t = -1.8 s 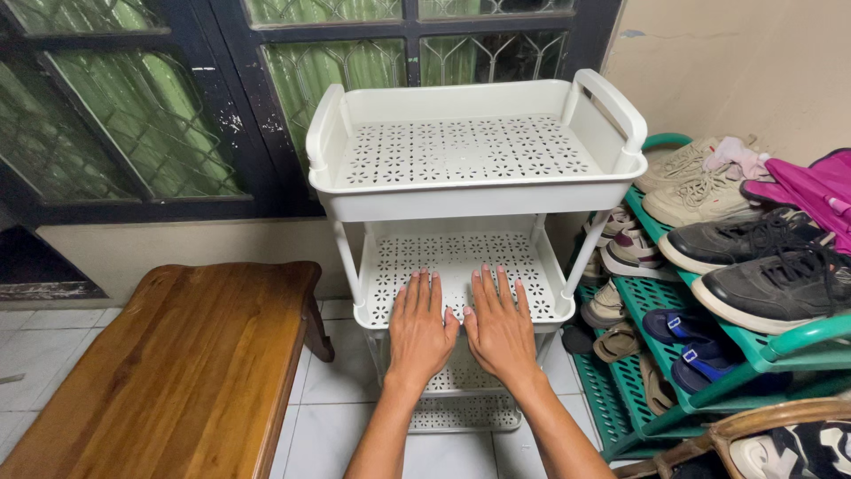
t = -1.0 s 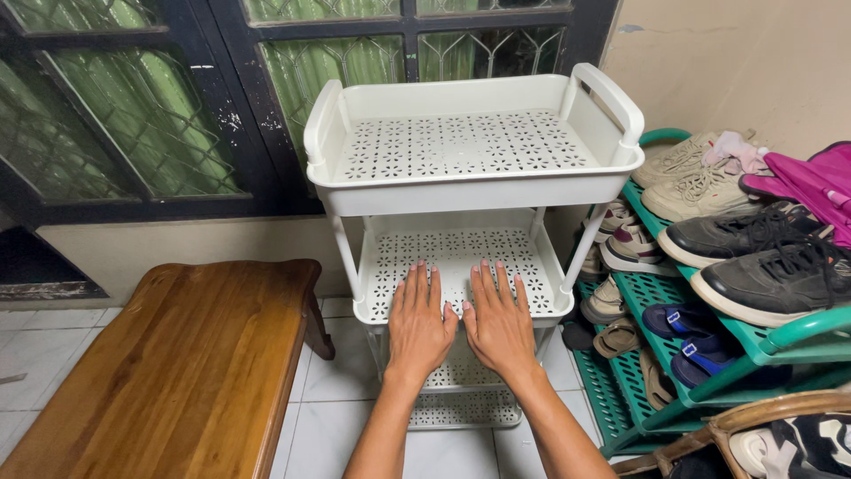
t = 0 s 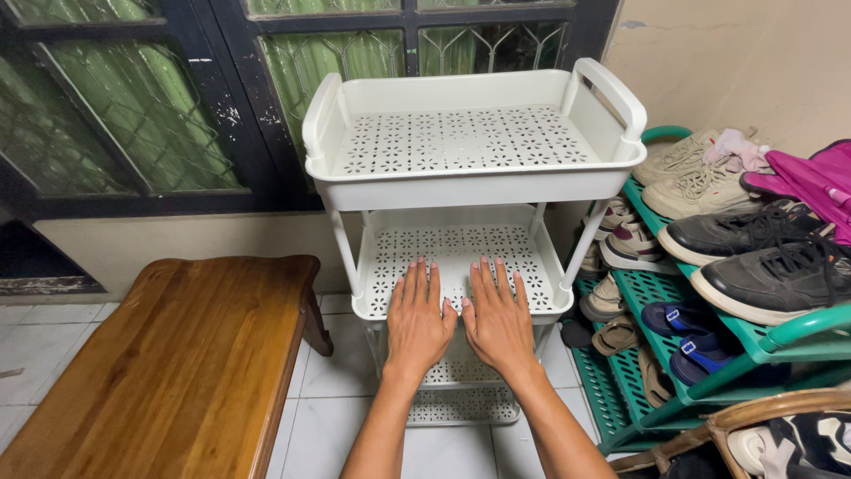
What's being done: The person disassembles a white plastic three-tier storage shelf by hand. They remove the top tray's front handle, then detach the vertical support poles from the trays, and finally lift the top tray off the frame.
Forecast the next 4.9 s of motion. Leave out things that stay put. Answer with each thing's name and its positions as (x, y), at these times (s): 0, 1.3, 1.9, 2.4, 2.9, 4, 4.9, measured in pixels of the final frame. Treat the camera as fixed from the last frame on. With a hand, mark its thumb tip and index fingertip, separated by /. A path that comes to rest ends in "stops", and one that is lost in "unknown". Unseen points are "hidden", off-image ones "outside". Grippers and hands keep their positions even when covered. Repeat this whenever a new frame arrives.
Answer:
left hand: (448, 302)/(431, 265) (361, 267)/(348, 256) (369, 267)/(370, 276) (313, 121)/(292, 108) (326, 101)/(324, 83) (333, 101)/(330, 82) (341, 80)/(309, 24)
right hand: (466, 303)/(477, 265) (543, 265)/(583, 245) (545, 269)/(554, 268) (547, 271)/(557, 270) (546, 272)/(554, 269) (594, 91)/(607, 63) (626, 132)/(608, 107)

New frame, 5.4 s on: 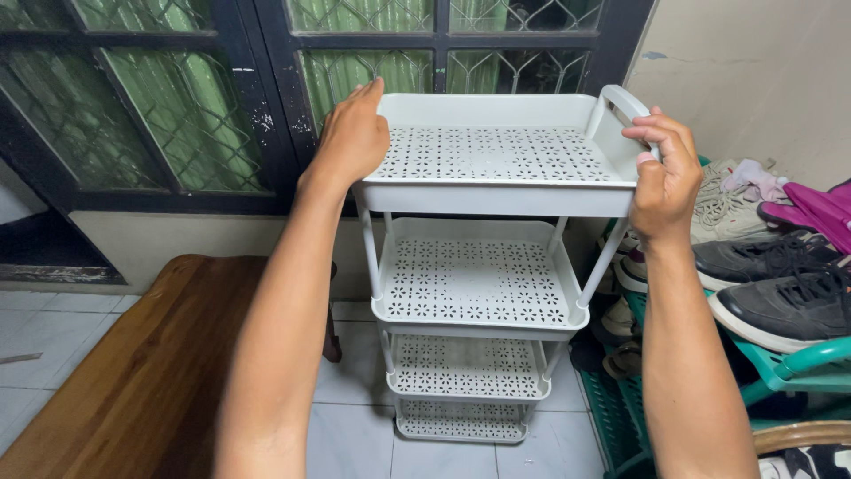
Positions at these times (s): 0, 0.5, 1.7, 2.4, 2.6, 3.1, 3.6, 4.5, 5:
left hand: (373, 120)/(373, 80) (367, 222)/(359, 205) (370, 211)/(374, 221) (394, 338)/(388, 336) (387, 330)/(390, 331) (387, 326)/(390, 331) (385, 329)/(389, 331) (360, 290)/(359, 273) (408, 327)/(397, 298)
right hand: (647, 161)/(629, 135) (645, 159)/(626, 136) (599, 213)/(594, 216) (590, 214)/(586, 216) (586, 222)/(587, 221) (542, 340)/(555, 328) (540, 347)/(547, 339) (541, 355)/(576, 340) (521, 310)/(584, 308)

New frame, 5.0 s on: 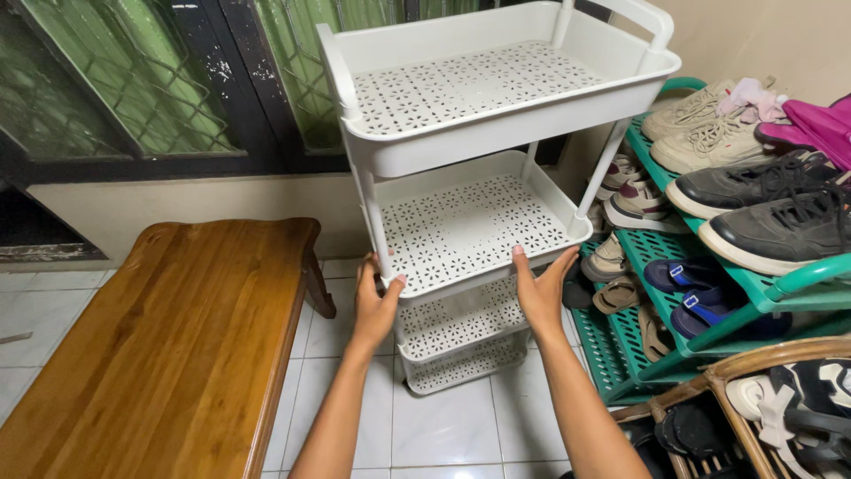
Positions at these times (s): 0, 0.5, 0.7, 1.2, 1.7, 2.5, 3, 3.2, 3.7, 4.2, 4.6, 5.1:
white plastic tiered storage cart: (465, 221) (477, 221) (477, 220) (478, 217) (467, 217) (455, 214) (451, 217) (451, 216) (453, 207) stops
left hand: (401, 277)/(387, 249) (464, 314)/(437, 283) (391, 266)/(363, 248) (383, 215)/(383, 215) (393, 231)/(385, 231) (437, 278)/(426, 268) (428, 271)/(416, 266) (429, 261)/(416, 251) (421, 173)/(414, 206) (420, 179)/(402, 209) (419, 179)/(404, 207) (429, 174)/(412, 192)
right hand: (517, 252)/(579, 247) (541, 221)/(555, 199) (534, 235)/(564, 215) (445, 292)/(462, 275) (461, 297)/(476, 292) (518, 273)/(523, 265) (508, 277)/(515, 271) (513, 261)/(523, 252) (546, 158)/(527, 185) stops

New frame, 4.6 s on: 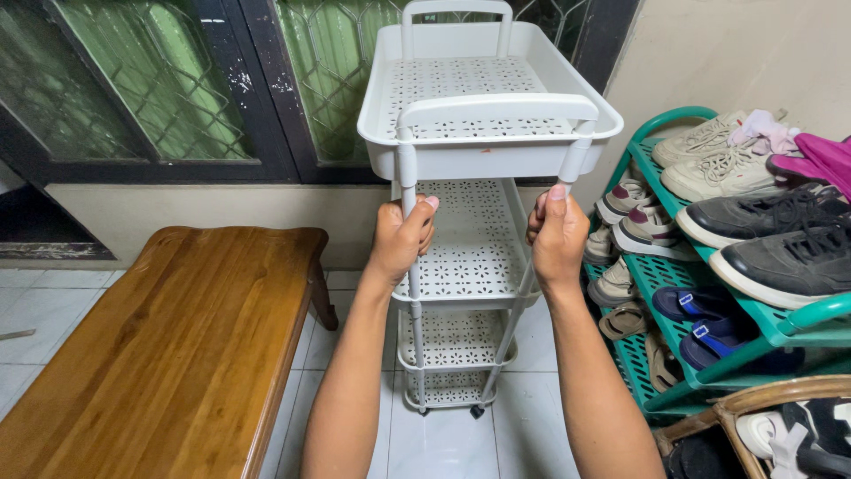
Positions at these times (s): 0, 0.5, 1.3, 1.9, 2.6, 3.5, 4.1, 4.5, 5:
left hand: (433, 200)/(416, 227) (442, 197)/(424, 213) (456, 119)/(452, 85) (563, 147)/(567, 86) (419, 197)/(377, 188) (434, 216)/(413, 243) (435, 218)/(415, 246) (435, 217)/(417, 246) (396, 324)/(376, 313)
right hand: (562, 190)/(544, 218) (559, 189)/(541, 215) (560, 187)/(544, 213) (560, 191)/(541, 211) (559, 192)/(545, 216) (527, 196)/(536, 213) (519, 238)/(524, 266) (519, 240)/(530, 267) (518, 237)/(523, 262)

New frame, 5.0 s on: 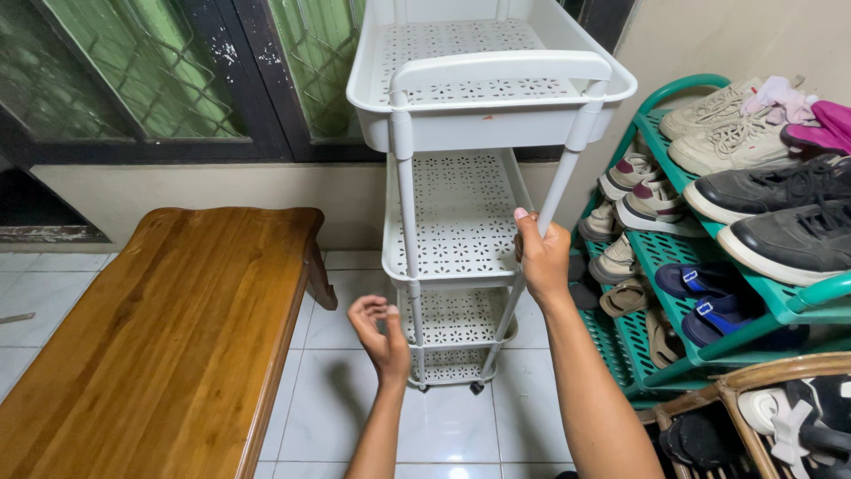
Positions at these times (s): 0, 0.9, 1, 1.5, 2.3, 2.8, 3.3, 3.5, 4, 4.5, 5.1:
left hand: (394, 304)/(373, 294) (435, 300)/(428, 317) (434, 301)/(427, 319) (435, 301)/(428, 318) (433, 298)/(425, 316) (433, 298)/(426, 316) (417, 356)/(400, 347) (434, 358)/(420, 346) (428, 353)/(420, 355) (428, 361)/(411, 349) (430, 324)/(423, 323)
right hand: (520, 213)/(524, 240) (522, 213)/(527, 239) (521, 213)/(526, 240) (546, 246)/(561, 231) (497, 289)/(501, 305) (493, 289)/(499, 305) (495, 289)/(501, 305) (496, 289)/(499, 304) (496, 285)/(498, 298) (498, 287)/(501, 300) (534, 341)/(550, 329)

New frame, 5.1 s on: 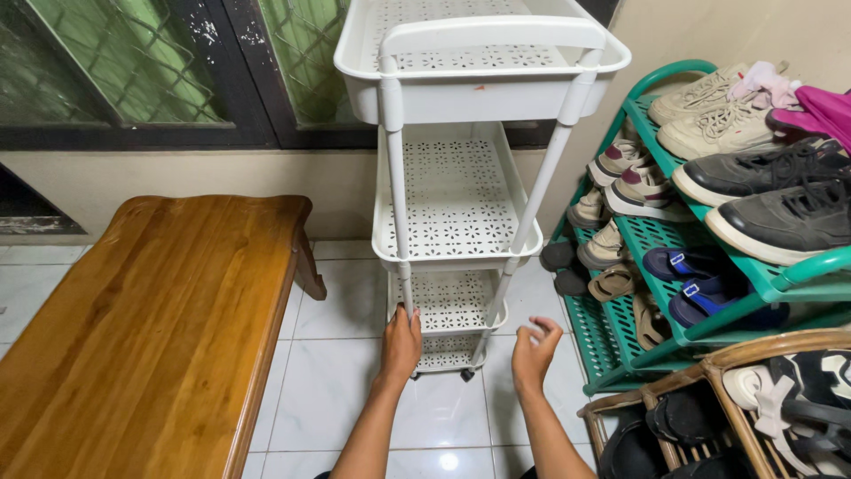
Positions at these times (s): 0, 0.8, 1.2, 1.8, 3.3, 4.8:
left hand: (417, 312)/(410, 312) (416, 312)/(410, 309) (416, 314)/(410, 311) (415, 327)/(412, 313) (440, 262)/(433, 246) (342, 149)/(331, 161)
right hand: (520, 327)/(537, 315) (477, 335)/(481, 339) (484, 335)/(501, 323) (404, 250)/(426, 218) (497, 239)/(499, 248) (578, 176)/(567, 176)

